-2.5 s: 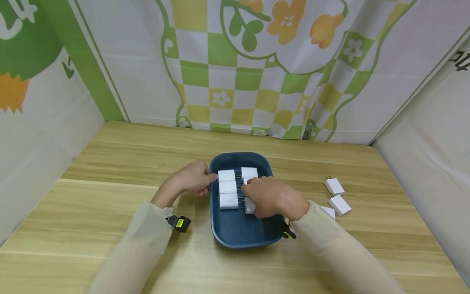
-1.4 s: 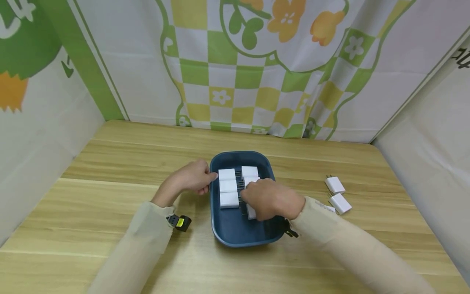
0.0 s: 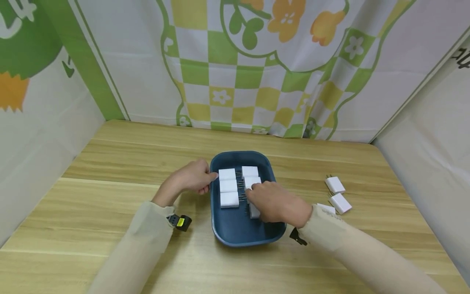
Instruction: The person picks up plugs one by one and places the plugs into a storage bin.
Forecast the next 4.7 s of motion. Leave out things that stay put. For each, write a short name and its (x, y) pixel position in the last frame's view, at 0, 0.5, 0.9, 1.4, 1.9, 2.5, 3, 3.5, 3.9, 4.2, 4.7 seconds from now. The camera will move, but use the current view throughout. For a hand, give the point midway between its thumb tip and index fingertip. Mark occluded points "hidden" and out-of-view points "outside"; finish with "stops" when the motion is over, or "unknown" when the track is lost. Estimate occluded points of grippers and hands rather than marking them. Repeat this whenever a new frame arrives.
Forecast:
right hand: (248, 205) (248, 205) (248, 204) (251, 202) (254, 199) (268, 188) (283, 177) (301, 173) (309, 171) (314, 170) (322, 172)

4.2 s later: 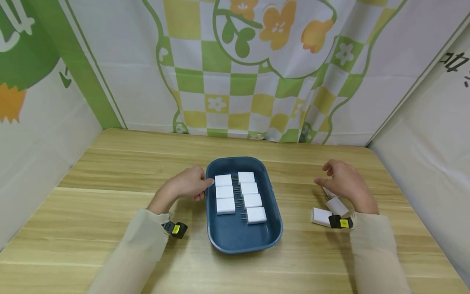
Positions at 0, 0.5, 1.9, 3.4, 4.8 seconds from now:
white plug: (328, 192) (328, 192) (330, 185) (318, 173) (285, 179)
right hand: (310, 174) (317, 175) (319, 191) (305, 172) (273, 179)

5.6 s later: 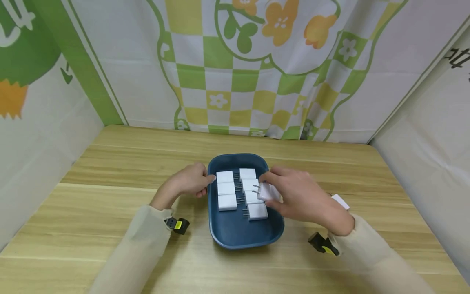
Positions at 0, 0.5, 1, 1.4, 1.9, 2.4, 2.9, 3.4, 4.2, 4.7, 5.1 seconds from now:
white plug: (268, 192) (261, 201) (256, 214) (257, 220) (256, 227) (255, 228) (256, 228) (258, 227) stops
right hand: (256, 191) (251, 200) (247, 212) (248, 218) (248, 221) (247, 222) (246, 223) (247, 216) (264, 201) (277, 196) (287, 191)

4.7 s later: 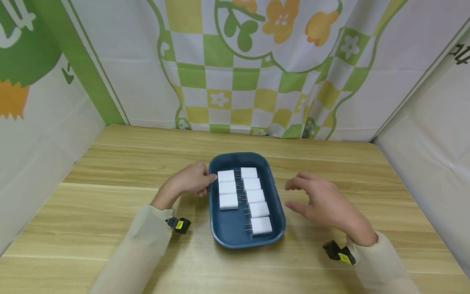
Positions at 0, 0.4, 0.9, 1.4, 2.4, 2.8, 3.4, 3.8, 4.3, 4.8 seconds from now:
white plug: (340, 204) (340, 204) (340, 204) (340, 204) (335, 201) (336, 200) (334, 198) (334, 197) (335, 194) (334, 186)
right hand: (278, 196) (288, 191) (306, 186) (317, 190) (326, 196) (327, 190) (321, 202) (321, 201) (322, 196) (320, 186)

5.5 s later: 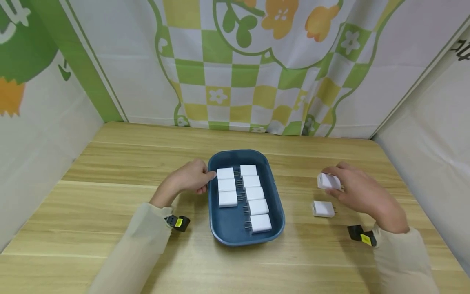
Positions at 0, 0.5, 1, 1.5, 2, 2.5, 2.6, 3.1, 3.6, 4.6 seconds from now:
white plug: (329, 181) (320, 181) (305, 180) (293, 179) (277, 181) (259, 186) (255, 188) (239, 198) (231, 202) (226, 204)
right hand: (315, 182) (306, 181) (293, 180) (283, 179) (269, 181) (250, 188) (247, 190) (231, 198) (224, 204) (219, 205)

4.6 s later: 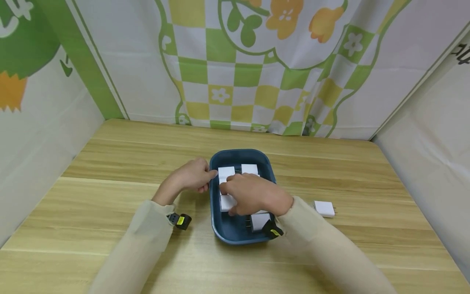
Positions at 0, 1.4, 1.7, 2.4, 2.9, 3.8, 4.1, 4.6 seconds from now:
right hand: (220, 204) (221, 210) (220, 208) (219, 206) (219, 206) (226, 198) (234, 197) (249, 197)

